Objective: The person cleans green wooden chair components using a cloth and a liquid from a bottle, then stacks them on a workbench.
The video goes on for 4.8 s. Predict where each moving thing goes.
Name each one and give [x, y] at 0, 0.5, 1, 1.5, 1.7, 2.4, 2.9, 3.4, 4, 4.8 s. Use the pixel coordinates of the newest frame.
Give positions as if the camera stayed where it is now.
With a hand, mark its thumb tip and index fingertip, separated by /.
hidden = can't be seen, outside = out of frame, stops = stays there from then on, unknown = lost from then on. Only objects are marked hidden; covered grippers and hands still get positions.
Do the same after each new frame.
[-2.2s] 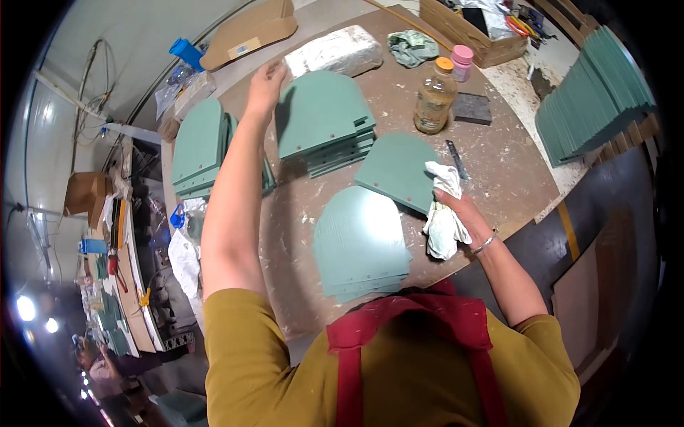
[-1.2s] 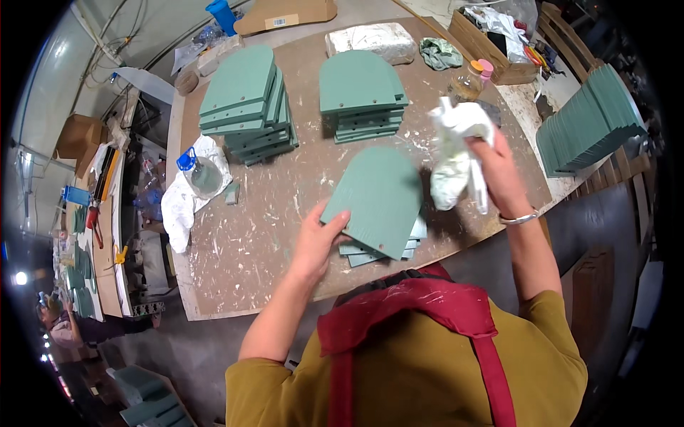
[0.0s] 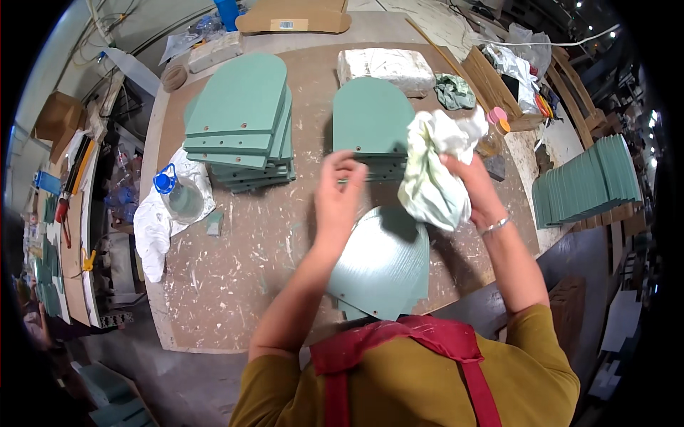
white cleaning cloth: [438, 169] [338, 122] [340, 149] [374, 97] [346, 146] [369, 102] [351, 146] [354, 121] [355, 116] [411, 99]
green arched wooden panel: [372, 115] [379, 106] [378, 112] [383, 127] [380, 112] [385, 129] [383, 112] [385, 128] [387, 128] [380, 118]
left hand: [369, 171]/[357, 155] [350, 147]/[347, 135] [356, 153]/[349, 142] [364, 145]/[355, 138] [361, 151]/[355, 144] [363, 141]/[356, 133] [357, 146]/[356, 148] [356, 143]/[351, 132] [356, 137]/[355, 133] [358, 158]/[344, 143]
right hand: [435, 158]/[427, 143] [350, 122]/[349, 114] [354, 128]/[349, 119] [373, 99]/[371, 90] [361, 129]/[355, 120] [369, 101]/[369, 93] [360, 127]/[354, 121] [358, 125]/[356, 118] [365, 106]/[364, 98] [408, 88]/[401, 82]

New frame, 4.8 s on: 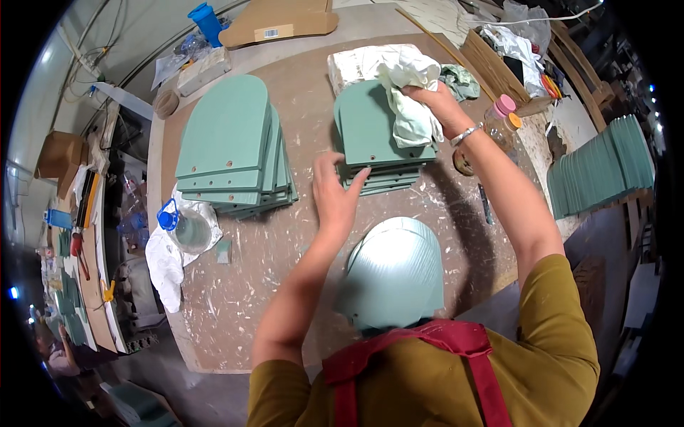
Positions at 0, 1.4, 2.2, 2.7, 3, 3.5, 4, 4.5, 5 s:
white cleaning cloth: [410, 100] [353, 313] [346, 227] [401, 322] [476, 260] [367, 320] [389, 294] [374, 303] [378, 280]
green arched wooden panel: [393, 272] [393, 262] [387, 276] [390, 264] [389, 267] [413, 262] [396, 295] [411, 295] [411, 303]
left hand: [361, 171]/[344, 157] [354, 303]/[352, 292] [353, 297]/[351, 294] [351, 273]/[348, 279] [351, 290]/[349, 289] [379, 289]/[368, 260] [372, 284]/[363, 257] [379, 292]/[364, 266] [376, 285]/[367, 258]
right hand: [405, 89]/[398, 82] [385, 293]/[374, 277] [361, 232]/[355, 220] [422, 312]/[407, 301] [477, 256]/[466, 242] [396, 302]/[379, 288] [400, 280]/[389, 262] [402, 273]/[397, 248] [395, 267]/[398, 243]

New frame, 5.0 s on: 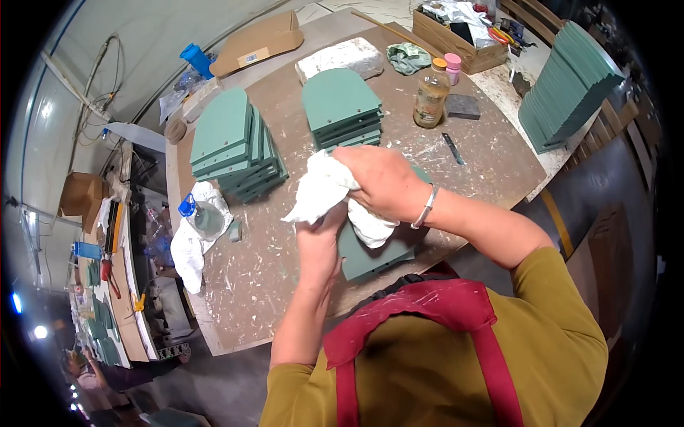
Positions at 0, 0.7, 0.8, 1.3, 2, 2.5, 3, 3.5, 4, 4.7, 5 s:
white cleaning cloth: [335, 196] [393, 175] [396, 176] [342, 202] [395, 182] [389, 193] [432, 147] [371, 162] [435, 159] [448, 198] [464, 172]
green arched wooden panel: [379, 226] [341, 209] [342, 211] [377, 214] [342, 200] [318, 186] [340, 200] [369, 225] [373, 213] [380, 216] [380, 216]
left hand: [338, 205]/[330, 189] [298, 208]/[300, 198] [301, 209]/[302, 199] [356, 215]/[352, 193] [317, 203]/[323, 197] [288, 185]/[284, 171] [303, 189]/[304, 177] [336, 216]/[336, 206] [342, 204]/[334, 191] [435, 161]/[433, 156] [436, 115]/[411, 89]
right hand: [345, 183]/[343, 164] [392, 158]/[383, 150] [390, 159]/[383, 146] [360, 186]/[342, 169] [388, 168]/[383, 163] [384, 181]/[377, 167] [436, 147]/[431, 126] [377, 172]/[378, 161] [445, 148]/[430, 145] [460, 189]/[444, 173] [467, 172]/[460, 159]

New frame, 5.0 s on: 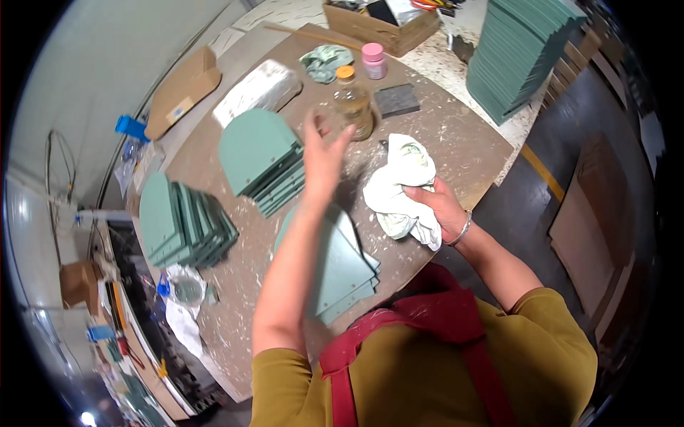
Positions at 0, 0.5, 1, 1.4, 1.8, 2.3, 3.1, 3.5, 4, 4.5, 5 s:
white cleaning cloth: [404, 190] [433, 186] [417, 196] [419, 196] [416, 154] [424, 190] [328, 306] [337, 295] [368, 262] [295, 313] [331, 169]
orange-capped bottle: [353, 105] [396, 156] [347, 196] [351, 205] [363, 138] [326, 137] stops
green arched wooden panel: [329, 262] [329, 262] [329, 262] [329, 262] [329, 262] [329, 262] [329, 262] [329, 262] [329, 262] [317, 249] [319, 240]
left hand: [355, 134]/[321, 111] [372, 180]/[376, 133] [336, 208]/[360, 171] [341, 206]/[369, 178] [359, 157]/[350, 122] [334, 165]/[314, 142] [325, 230]/[320, 205] [326, 231]/[319, 206] [324, 232]/[318, 208] [386, 271]/[376, 244] [377, 277]/[366, 250]
right hand: [406, 192]/[397, 174] [436, 180]/[426, 160] [426, 181]/[411, 170] [431, 182]/[415, 170] [432, 137]/[411, 134] [438, 173]/[422, 169] [357, 301]/[338, 302] [368, 290]/[344, 290] [387, 267]/[368, 262] [320, 298]/[298, 303] [331, 158]/[328, 147]

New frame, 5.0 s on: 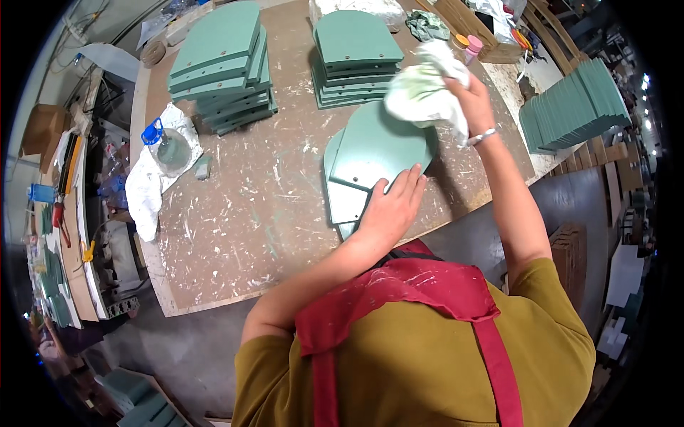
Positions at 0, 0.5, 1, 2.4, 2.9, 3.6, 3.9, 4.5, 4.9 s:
white cleaning cloth: [427, 94] [390, 110] [335, 117] [337, 137] [402, 104] [321, 123] [367, 98] [423, 99] [423, 112]
green arched wooden panel: [381, 147] [367, 167] [364, 170] [364, 170] [364, 170] [356, 169] [356, 157] [335, 125] [340, 62]
left hand: [410, 212]/[419, 179] [402, 216]/[422, 202] [403, 217]/[411, 172] [402, 217]/[407, 170] [396, 217]/[399, 170] [300, 124]/[298, 109] [323, 117]/[336, 111] [275, 85]/[298, 82] [259, 88]/[278, 74]
right hand: [437, 85]/[433, 77] [388, 101]/[379, 98] [351, 121]/[340, 114] [355, 144]/[340, 138] [402, 96]/[399, 87] [363, 124]/[335, 96] [398, 96]/[383, 69] [417, 92]/[409, 76] [410, 96]/[393, 81]

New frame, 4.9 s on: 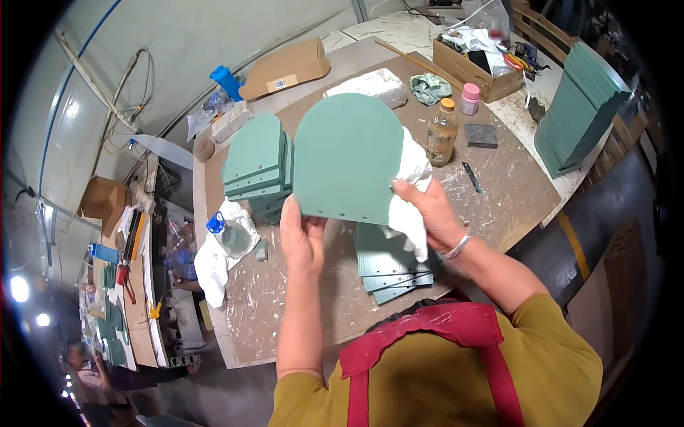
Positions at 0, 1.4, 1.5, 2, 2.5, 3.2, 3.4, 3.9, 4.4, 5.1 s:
white cleaning cloth: [411, 192] [369, 185] [346, 243] [451, 189] [480, 216] [359, 224] [346, 235] [383, 165] [414, 260] [406, 270]
green arched wooden panel: [348, 160] [354, 210] [363, 187] [350, 141] [362, 122] stops
green arched wooden panel: [387, 248] [387, 248] [387, 248] [387, 248] [387, 248] [370, 237] [369, 236] [361, 236] [384, 237] [380, 241]
left hand: [289, 197]/[302, 182] [328, 210]/[332, 195] [322, 206]/[330, 190] [318, 129]/[320, 129] [366, 159]/[361, 143] [443, 255]/[443, 236] [437, 256]/[439, 239] [420, 236]/[415, 217] [384, 204]/[373, 196] [382, 203]/[372, 196]
right hand: [394, 184]/[385, 171] [380, 198]/[372, 174] [367, 221]/[343, 208] [449, 186]/[447, 174] [482, 206]/[477, 199] [372, 213]/[355, 211] [359, 227]/[341, 219] [385, 158]/[380, 154] [425, 268]/[413, 264] [426, 273]/[412, 270]

